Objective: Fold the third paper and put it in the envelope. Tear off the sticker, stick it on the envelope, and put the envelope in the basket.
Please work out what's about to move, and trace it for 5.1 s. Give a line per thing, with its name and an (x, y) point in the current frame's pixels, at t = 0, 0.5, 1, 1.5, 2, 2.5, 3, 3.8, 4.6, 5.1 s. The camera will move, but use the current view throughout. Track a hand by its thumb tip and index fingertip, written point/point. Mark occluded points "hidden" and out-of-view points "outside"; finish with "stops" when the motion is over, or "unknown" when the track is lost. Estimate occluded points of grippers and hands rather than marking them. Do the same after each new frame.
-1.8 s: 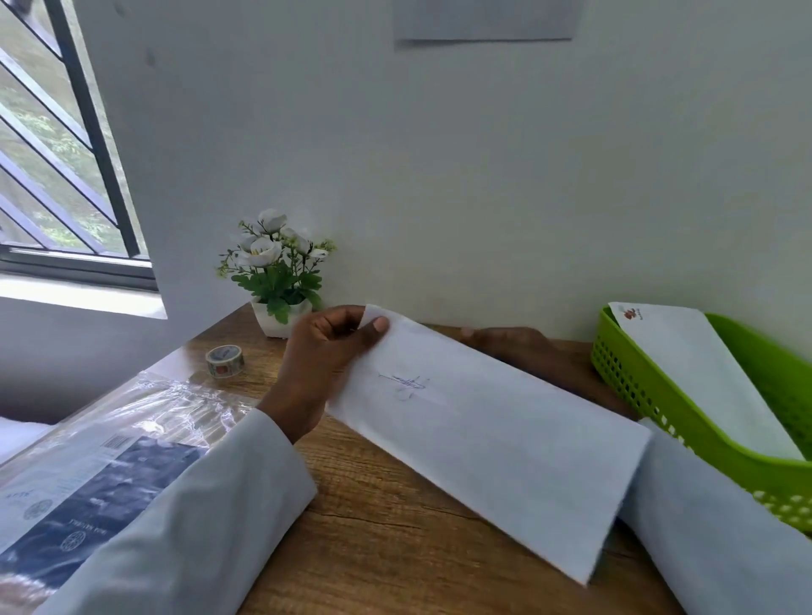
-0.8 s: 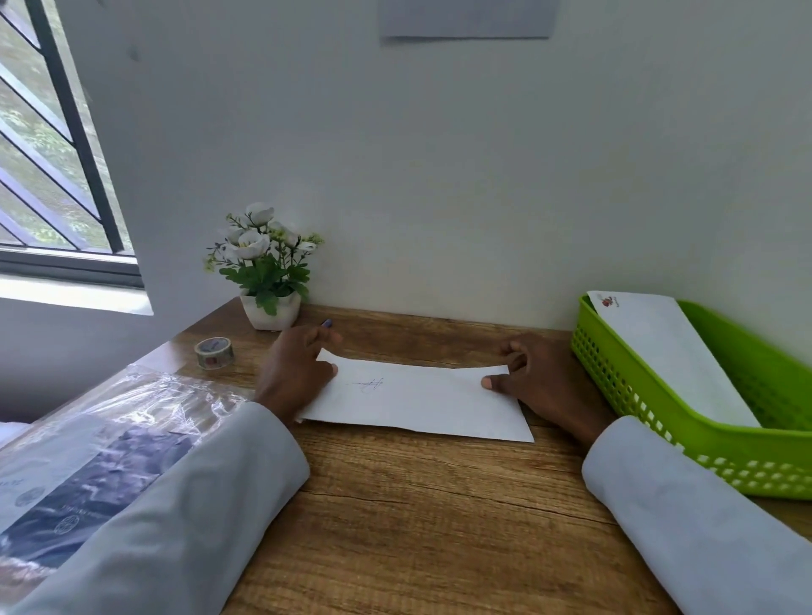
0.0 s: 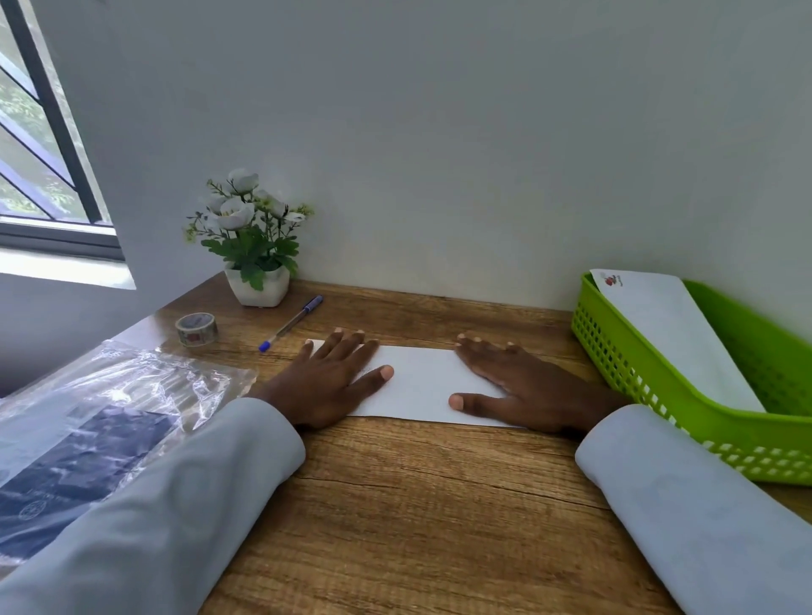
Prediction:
roll of stickers: (195, 330) (195, 330) (195, 330) (210, 327) (224, 312) (218, 308) (211, 311) (209, 313) (229, 331) (223, 331)
teal and orange stamp sticker: hidden hidden hidden hidden hidden (229, 306) (226, 308) (223, 311) (235, 262) (389, 274)
left hand: (385, 374)/(376, 337) (367, 335)/(357, 309) (162, 295)/(168, 279) (181, 322)/(189, 304) (212, 325)/(230, 299) (239, 322)/(223, 302) (243, 320)/(216, 302) (241, 321)/(214, 301) (253, 338)/(222, 311) (366, 292)/(369, 291)
right hand: (459, 398)/(455, 340) (387, 342)/(379, 311) (219, 328)/(209, 311) (204, 337)/(217, 325) (253, 312)/(245, 303) (247, 302)/(252, 299) (241, 296)/(238, 291) (243, 307)/(238, 306) (257, 271)/(247, 268) (409, 307)/(389, 288)

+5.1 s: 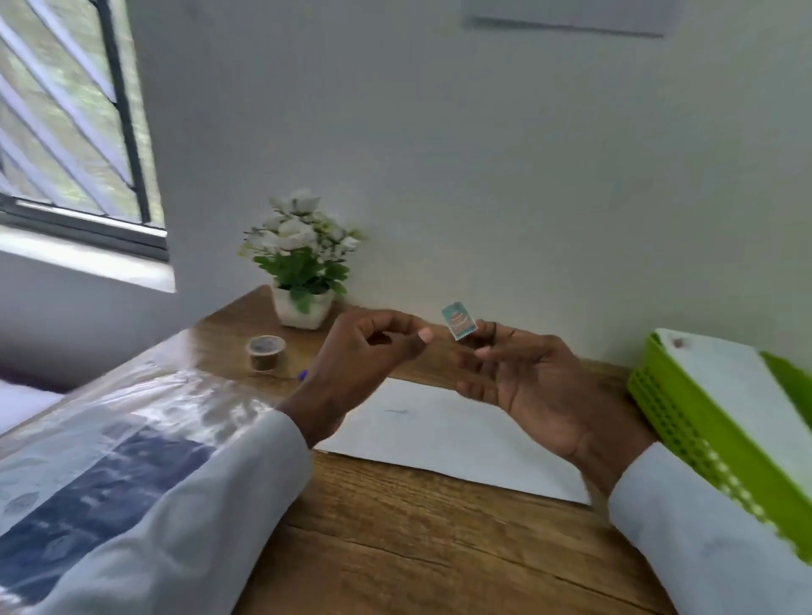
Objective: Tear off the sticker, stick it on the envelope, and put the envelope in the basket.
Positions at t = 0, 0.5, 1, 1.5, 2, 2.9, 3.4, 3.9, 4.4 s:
teal and orange stamp sticker: (458, 320) (532, 367) (559, 393) (545, 406) (546, 412) (543, 414) stops
left hand: (430, 335)/(433, 335) (518, 368)/(524, 381) (544, 388)/(547, 398) (531, 420)/(529, 387) (531, 420)/(532, 395) (546, 415)/(534, 400) (542, 414)/(536, 396) (517, 410)/(532, 392) (515, 409)/(530, 396)
right hand: (477, 358)/(456, 334) (557, 409)/(536, 380) (561, 390)/(558, 391) (558, 407)/(557, 420) (555, 412)/(567, 427) (553, 412)/(549, 420) (563, 413)/(546, 403) (563, 416)/(537, 397) (573, 419)/(544, 415)

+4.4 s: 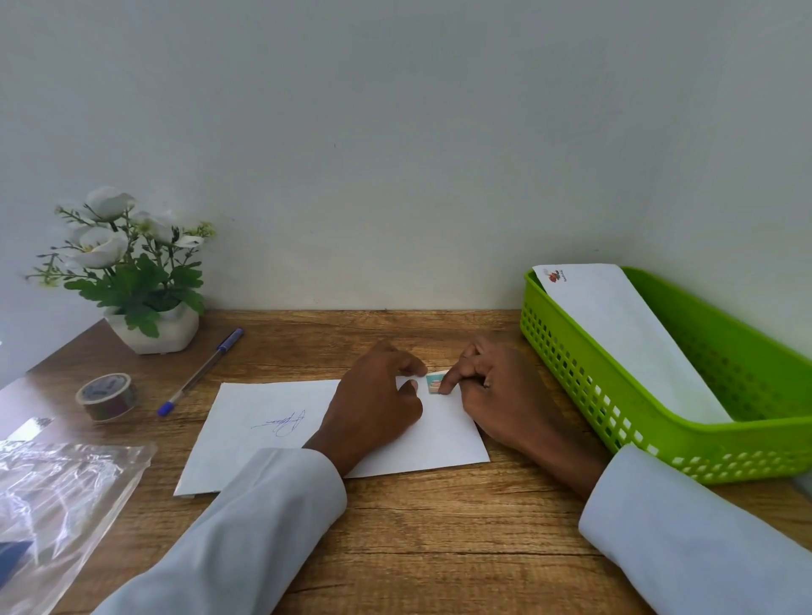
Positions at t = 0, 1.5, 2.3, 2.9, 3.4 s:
white envelope with blue handwriting: (325, 429) (404, 353) (747, 208) (679, 327) (675, 337)
teal and orange stamp sticker: (436, 383) (385, 217) (564, 123) (563, 262) (561, 283)
left hand: (412, 381)/(425, 364) (366, 255)/(388, 262) (560, 176)/(557, 181) (564, 289)/(553, 296) (564, 306)/(542, 296)
right hand: (465, 376)/(438, 381) (454, 309)/(447, 311) (679, 171)/(688, 162) (663, 294)/(665, 286) (674, 293)/(666, 289)

